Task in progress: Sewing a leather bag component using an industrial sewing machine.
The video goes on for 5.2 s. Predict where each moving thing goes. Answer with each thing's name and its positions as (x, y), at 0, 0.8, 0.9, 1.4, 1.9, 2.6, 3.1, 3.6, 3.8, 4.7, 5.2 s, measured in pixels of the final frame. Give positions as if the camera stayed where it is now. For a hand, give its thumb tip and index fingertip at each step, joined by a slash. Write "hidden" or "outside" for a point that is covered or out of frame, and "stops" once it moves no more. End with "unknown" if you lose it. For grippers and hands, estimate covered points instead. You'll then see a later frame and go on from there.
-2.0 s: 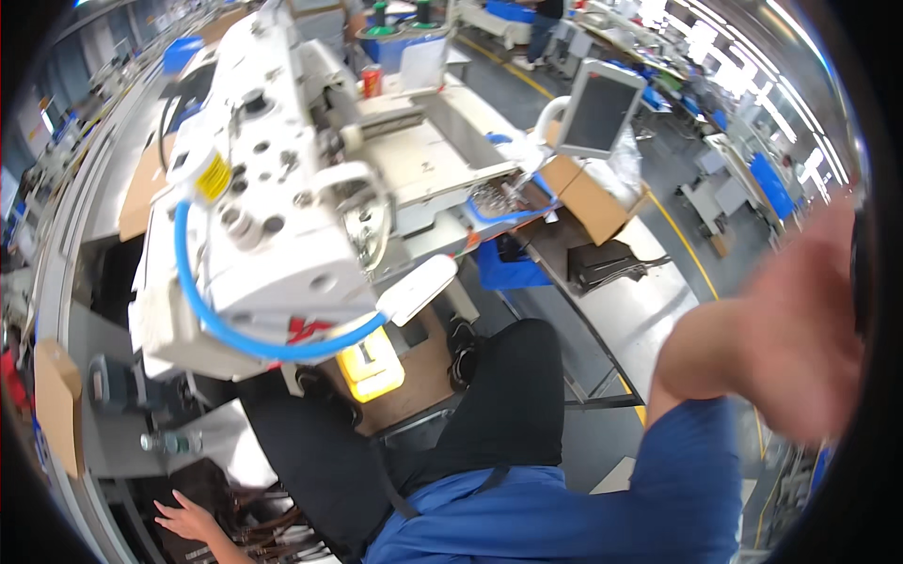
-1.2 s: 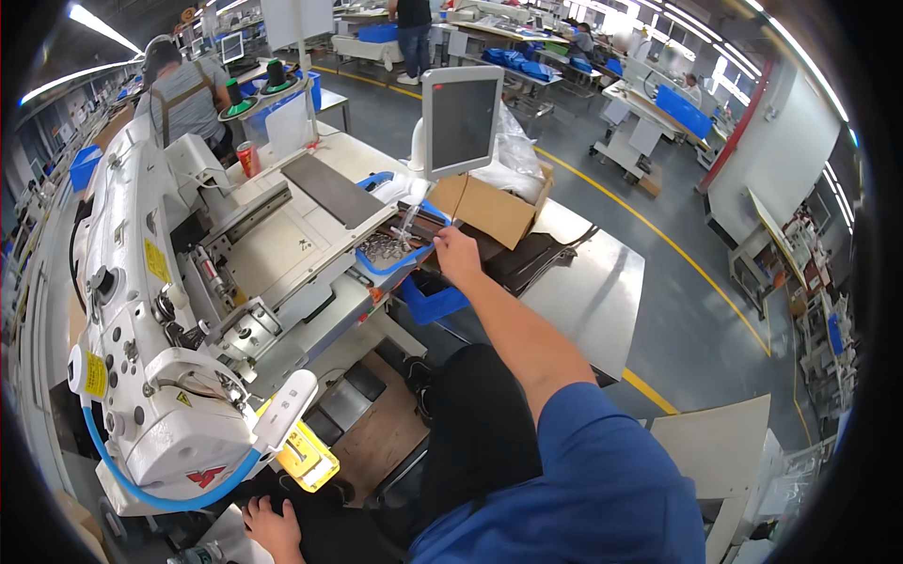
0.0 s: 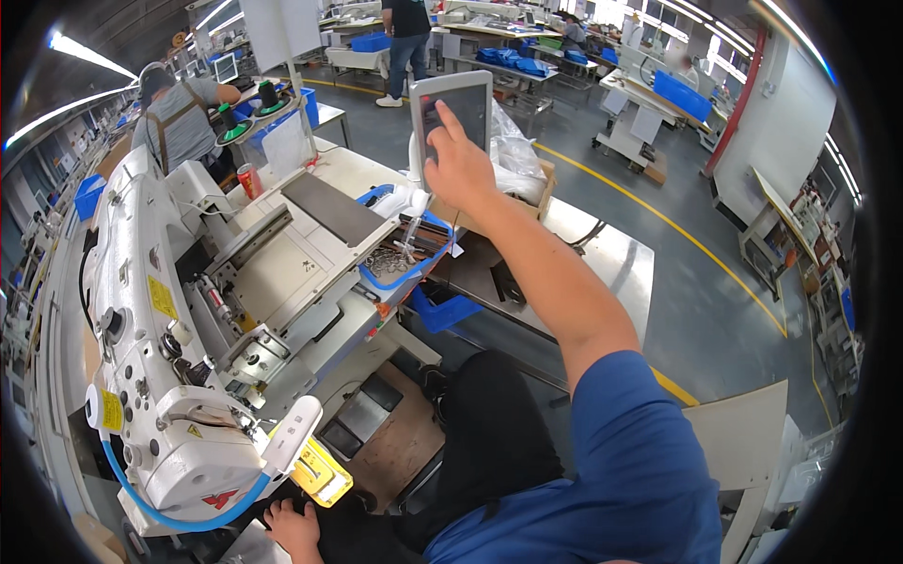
right hand: (434, 163)/(437, 147) (438, 183)/(439, 169) (438, 185)/(439, 171) (468, 186)/(472, 171) (466, 173)/(471, 159) (469, 196)/(472, 183) (528, 267)/(530, 261) (436, 241)/(440, 235) (438, 230)/(444, 224) (492, 300)/(493, 297) (487, 304)/(485, 301)

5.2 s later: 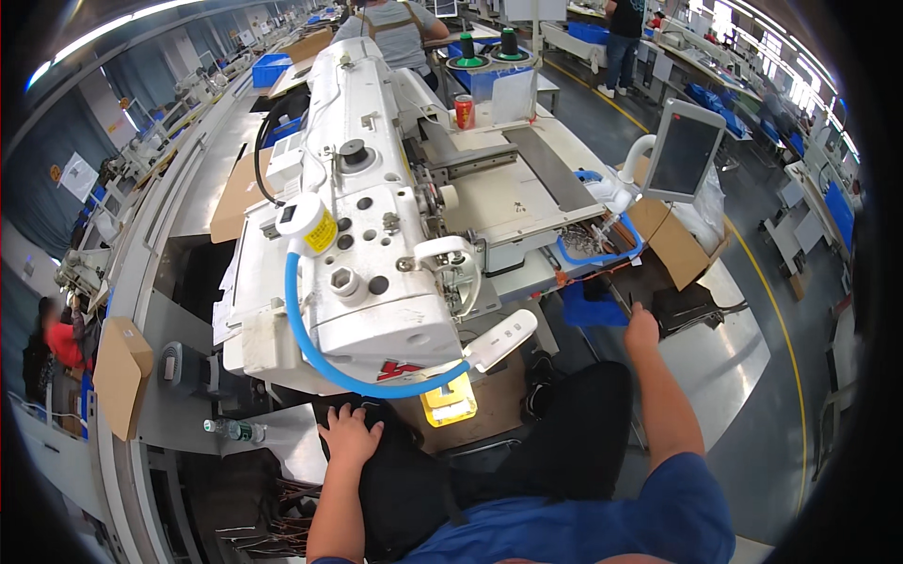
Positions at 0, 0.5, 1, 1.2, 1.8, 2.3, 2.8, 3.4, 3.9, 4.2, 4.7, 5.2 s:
small dark leather strip with tan edges: hidden (488, 454) (454, 459) (455, 462) (455, 471) (459, 483) (467, 478) (474, 476) (466, 479) (464, 480) (457, 496) (454, 495)
left hand: (380, 425)/(359, 410) (473, 443)/(479, 446) (457, 465)/(455, 454) (448, 454)/(454, 444) (425, 446)/(444, 437) (432, 450)/(445, 446) (448, 457)/(455, 448) (462, 484)/(456, 463) (465, 484)/(459, 467) (463, 484)/(458, 469) (451, 490)/(453, 482) (447, 491)/(452, 482)
right hand: (633, 322)/(632, 318) (506, 473)/(499, 469) (473, 488)/(468, 476) (475, 495)/(471, 480) (474, 493)/(475, 479) (478, 499)/(462, 491) (474, 508)/(473, 491) (466, 491)/(483, 474) (466, 498)/(488, 480) (464, 496)/(485, 482) (462, 512)/(489, 495) (461, 508)/(479, 492)

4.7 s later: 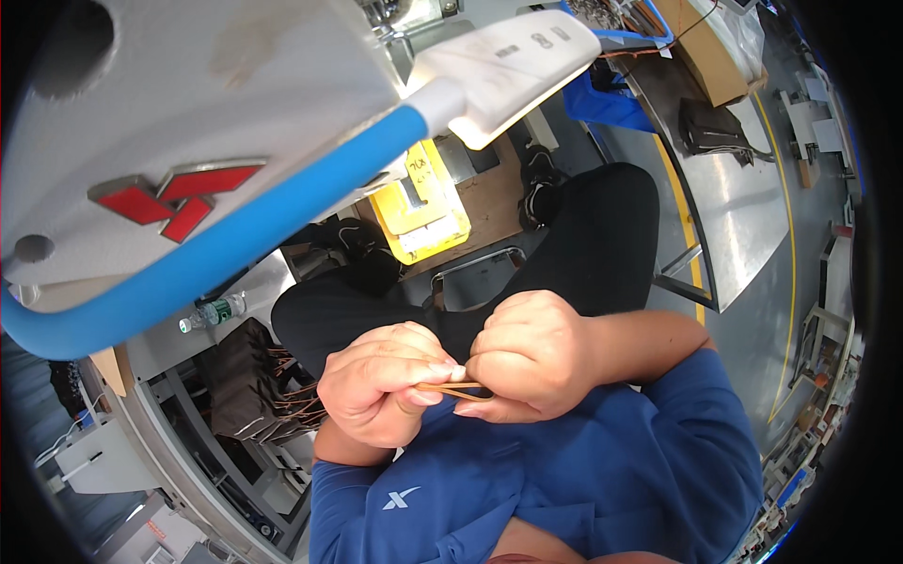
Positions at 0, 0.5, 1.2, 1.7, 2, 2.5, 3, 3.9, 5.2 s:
small dark leather strip with tan edges: (454, 389) (449, 390) (446, 368) (431, 357) (444, 299) (450, 325) (454, 285) (481, 306) (493, 175)
small metal ring: hidden hidden hidden hidden hidden hidden (572, 94) (492, 304) hidden
left hand: (443, 393)/(445, 370) (436, 399)/(443, 371) (442, 372)/(441, 352) (412, 335)/(435, 317) (443, 311)/(457, 284) (456, 313)/(469, 306) (459, 302)/(461, 298) (479, 317)/(478, 320) (452, 281)/(420, 234)
right hand: (465, 408)/(501, 377) (462, 402)/(487, 374) (463, 393)/(491, 375) (549, 134)/(555, 138) (578, 15)/(570, 10) (580, 14)/(577, 12) (573, 102)/(568, 92) (498, 290)/(481, 290) (514, 106)/(496, 103)

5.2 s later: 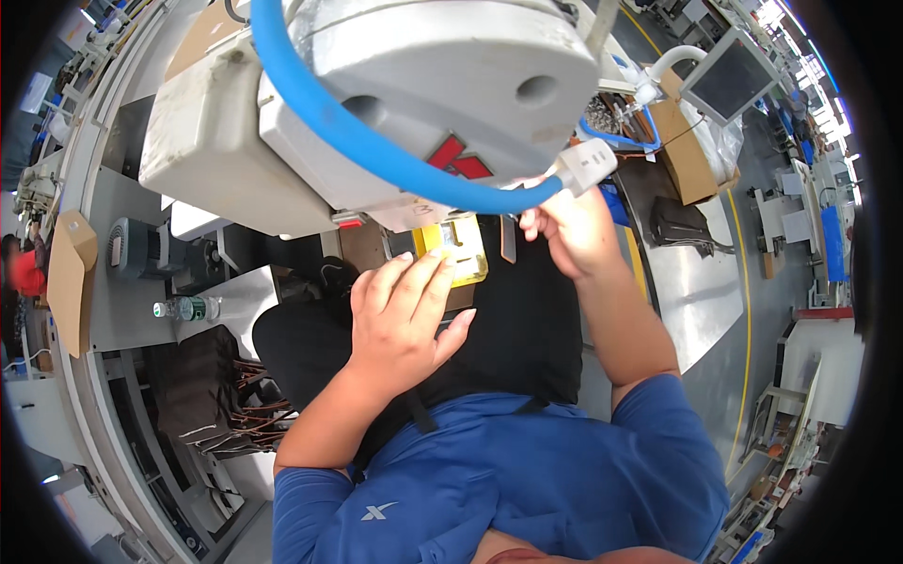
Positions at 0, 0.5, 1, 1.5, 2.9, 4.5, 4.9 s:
small dark leather strip with tan edges: (508, 235) hidden hidden hidden hidden (391, 209) (380, 208)
left hand: (459, 314)/(446, 269) (451, 300)/(444, 259) (452, 293)/(448, 248) (461, 292)/(443, 258) (439, 305)/(416, 262) (402, 326)/(388, 244) (416, 316)/(394, 247)
right hand: (536, 186)/(522, 181) (470, 182)/(462, 167) (464, 191)/(472, 186) (456, 212)/(440, 190) (437, 188)/(434, 175) (473, 255)/(467, 248) (460, 249)/(458, 240)

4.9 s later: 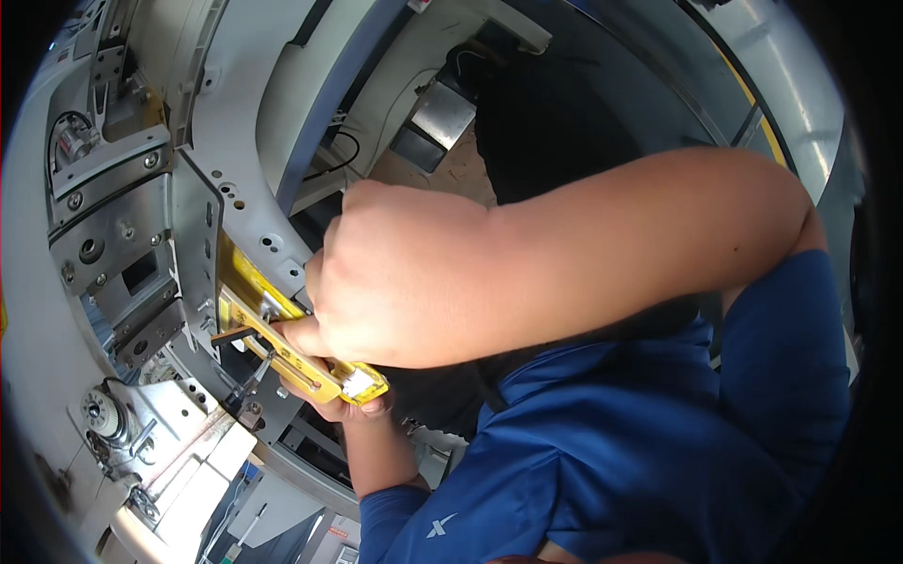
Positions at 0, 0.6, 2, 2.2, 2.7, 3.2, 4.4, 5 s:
small dark leather strip with tan edges: (268, 324) hidden (294, 364) stops
dark brown leather zip pouch: hidden hidden outside outside hidden (755, 375) (553, 449) (528, 493)
left hand: (375, 406)/(314, 341) (357, 398)/(280, 351) (429, 288)/(420, 274) (433, 291)/(423, 277) (433, 287)/(423, 272) (495, 401)/(439, 361) (528, 525)/(457, 523) (492, 486)/(479, 459)
right hand: (350, 331)/(347, 308) (391, 321)/(374, 325) outside outside unknown

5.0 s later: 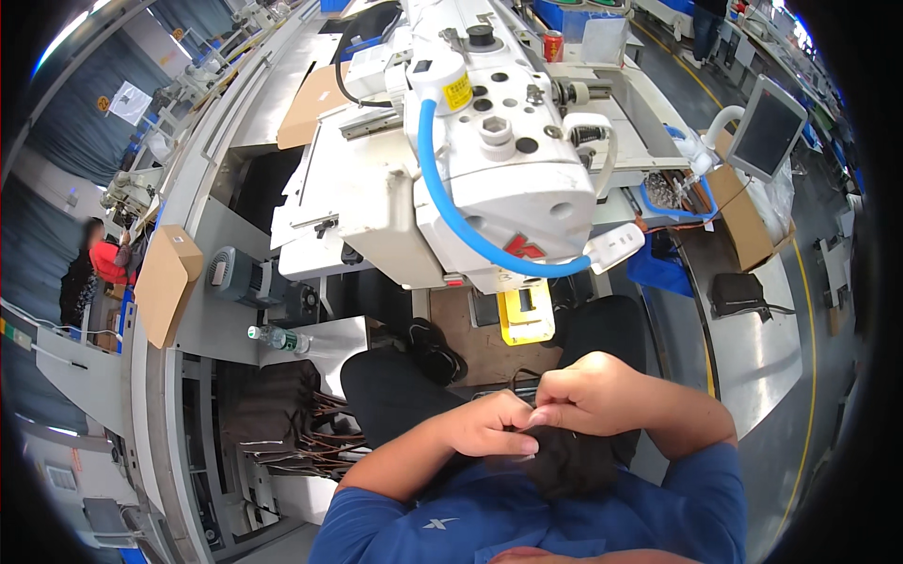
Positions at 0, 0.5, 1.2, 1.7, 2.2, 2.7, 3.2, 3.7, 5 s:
dark brown leather zip pouch: (576, 448) (537, 405) (532, 399) (534, 382) (547, 380) (555, 385) (551, 393) (561, 412) (544, 449)
left hand: (536, 454)/(519, 443) (498, 423)/(537, 389) (497, 402)/(540, 370) (497, 384)/(533, 359) (501, 394)/(552, 357) (526, 386)/(561, 364) (499, 378)/(563, 366) (521, 371)/(577, 383) (530, 451)/(526, 436)
right hand: (533, 429)/(552, 412) (561, 433)/(572, 367) (572, 415)/(565, 341) (560, 398)/(583, 389) (587, 398)/(597, 372) (573, 388)/(588, 345) (586, 370)/(580, 353) (583, 390)/(578, 340) (555, 446)/(554, 433)

